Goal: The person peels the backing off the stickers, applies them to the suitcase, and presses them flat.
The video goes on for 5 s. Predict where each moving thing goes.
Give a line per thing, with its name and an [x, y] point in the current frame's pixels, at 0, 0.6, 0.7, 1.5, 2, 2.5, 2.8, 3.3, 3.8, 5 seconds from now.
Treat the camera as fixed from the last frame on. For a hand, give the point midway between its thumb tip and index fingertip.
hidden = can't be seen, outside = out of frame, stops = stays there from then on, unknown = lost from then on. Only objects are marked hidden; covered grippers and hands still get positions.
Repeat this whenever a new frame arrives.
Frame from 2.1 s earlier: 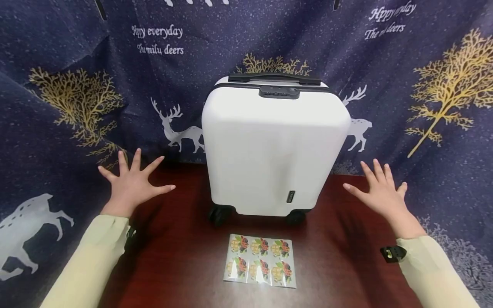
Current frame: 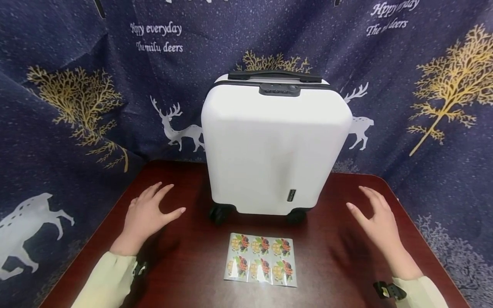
left hand: [175, 198] [182, 207] [183, 210] [198, 224] [204, 229] [213, 233] [219, 235] [224, 236] [224, 233] [234, 237]
right hand: [354, 196] [343, 209] [339, 212] [308, 228] [293, 234] [283, 236] [273, 239] [256, 244] [248, 244] [246, 245]

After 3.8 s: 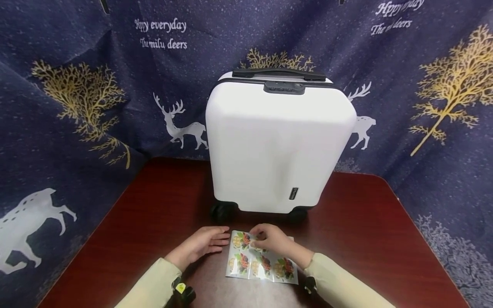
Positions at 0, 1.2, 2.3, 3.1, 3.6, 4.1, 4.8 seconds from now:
left hand: [226, 231] [235, 235] stops
right hand: [250, 242] [248, 243] [238, 236] stops

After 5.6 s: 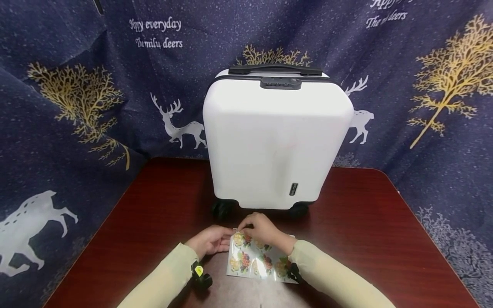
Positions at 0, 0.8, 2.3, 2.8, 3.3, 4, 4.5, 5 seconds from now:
gold and red floral sticker: [242, 240] [242, 239] [248, 240] [248, 229] [246, 223] [240, 202] [238, 178] [238, 161]
right hand: [239, 231] [241, 232] [249, 234] [250, 227] [250, 220] [246, 199] [244, 176] [245, 162]

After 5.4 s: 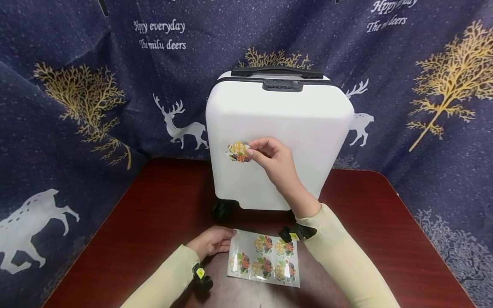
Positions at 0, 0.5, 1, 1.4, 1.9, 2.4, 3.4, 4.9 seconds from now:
right hand: [247, 150] [247, 142] [242, 143] [241, 142] [243, 141] [242, 141] [246, 147] [257, 202]

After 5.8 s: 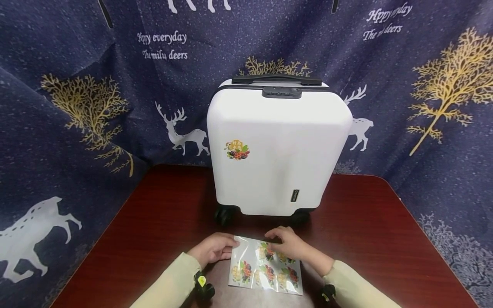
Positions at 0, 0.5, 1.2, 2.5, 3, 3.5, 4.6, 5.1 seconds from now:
left hand: [239, 245] [239, 245] [247, 238] [255, 248] stops

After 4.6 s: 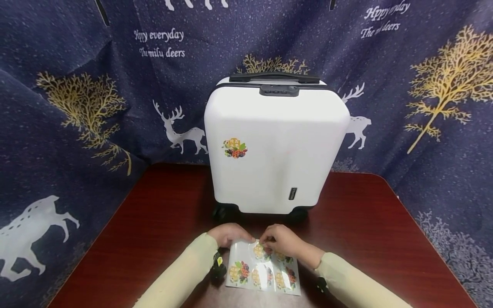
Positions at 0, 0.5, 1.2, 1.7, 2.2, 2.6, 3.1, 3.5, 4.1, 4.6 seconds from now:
gold and red floral sticker: [263, 251] [263, 250] [263, 251] [264, 252] [265, 255] [266, 256] [268, 258] [268, 256] [265, 235] [264, 216]
right hand: [261, 246] [261, 246] [264, 247] [265, 249] [266, 252] [268, 254] [270, 255] [271, 251] [270, 235] [270, 216]

